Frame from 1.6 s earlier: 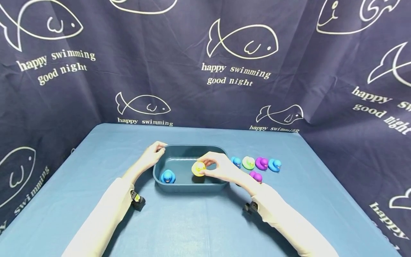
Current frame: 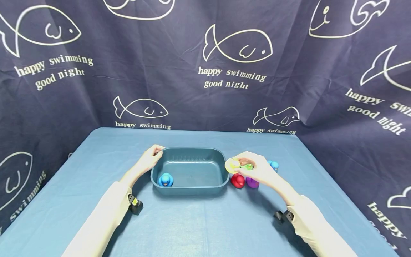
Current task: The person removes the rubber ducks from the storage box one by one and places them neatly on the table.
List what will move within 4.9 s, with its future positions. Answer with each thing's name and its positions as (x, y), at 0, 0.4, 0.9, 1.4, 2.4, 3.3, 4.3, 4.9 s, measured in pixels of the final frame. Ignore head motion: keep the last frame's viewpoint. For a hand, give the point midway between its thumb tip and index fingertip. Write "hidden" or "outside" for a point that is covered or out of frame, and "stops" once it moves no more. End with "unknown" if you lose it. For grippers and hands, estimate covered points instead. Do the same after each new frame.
yellow rubber duck: (232, 166) (243, 168) (252, 169) (261, 171) (268, 179) stops
right hand: (239, 165) (249, 168) (259, 169) (268, 171) (274, 179) (275, 178) (248, 166) (224, 165)

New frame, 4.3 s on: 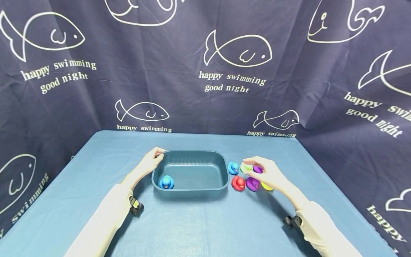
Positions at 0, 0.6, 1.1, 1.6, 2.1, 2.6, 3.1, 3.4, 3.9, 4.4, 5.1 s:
blue rubber duck: (166, 183) (166, 183) (166, 183) (166, 183) (166, 183) (166, 183) (169, 183) (170, 182) (171, 182) (171, 181) (183, 175)
right hand: (249, 168) (224, 167) (205, 170) (191, 173) (175, 175) (169, 179) (169, 184) (171, 182) (173, 183) (172, 181) (185, 174)

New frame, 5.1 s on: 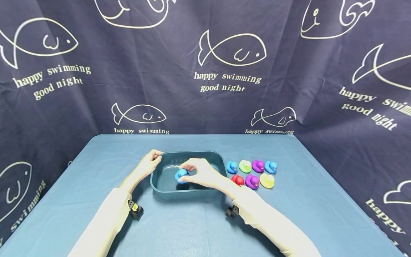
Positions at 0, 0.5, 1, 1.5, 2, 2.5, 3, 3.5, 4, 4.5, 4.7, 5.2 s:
blue rubber duck: (182, 176) (195, 171) (205, 169) (217, 167) (226, 167) (232, 168) (239, 169) (247, 171) (254, 173) (264, 174) (268, 174) (276, 174)
right hand: (183, 175) (196, 170) (209, 169) (220, 167) (229, 167) (237, 168) (244, 170) (251, 172) (260, 173) (270, 174) (273, 174) (281, 173)

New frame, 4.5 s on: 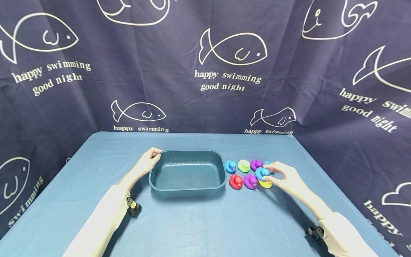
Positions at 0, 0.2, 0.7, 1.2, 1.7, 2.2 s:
blue rubber duck: (263, 173) (267, 174) (274, 174) (279, 175) (280, 181) (279, 183)
right hand: (268, 174) (272, 174) (280, 173) (285, 175) (286, 181) (286, 182)

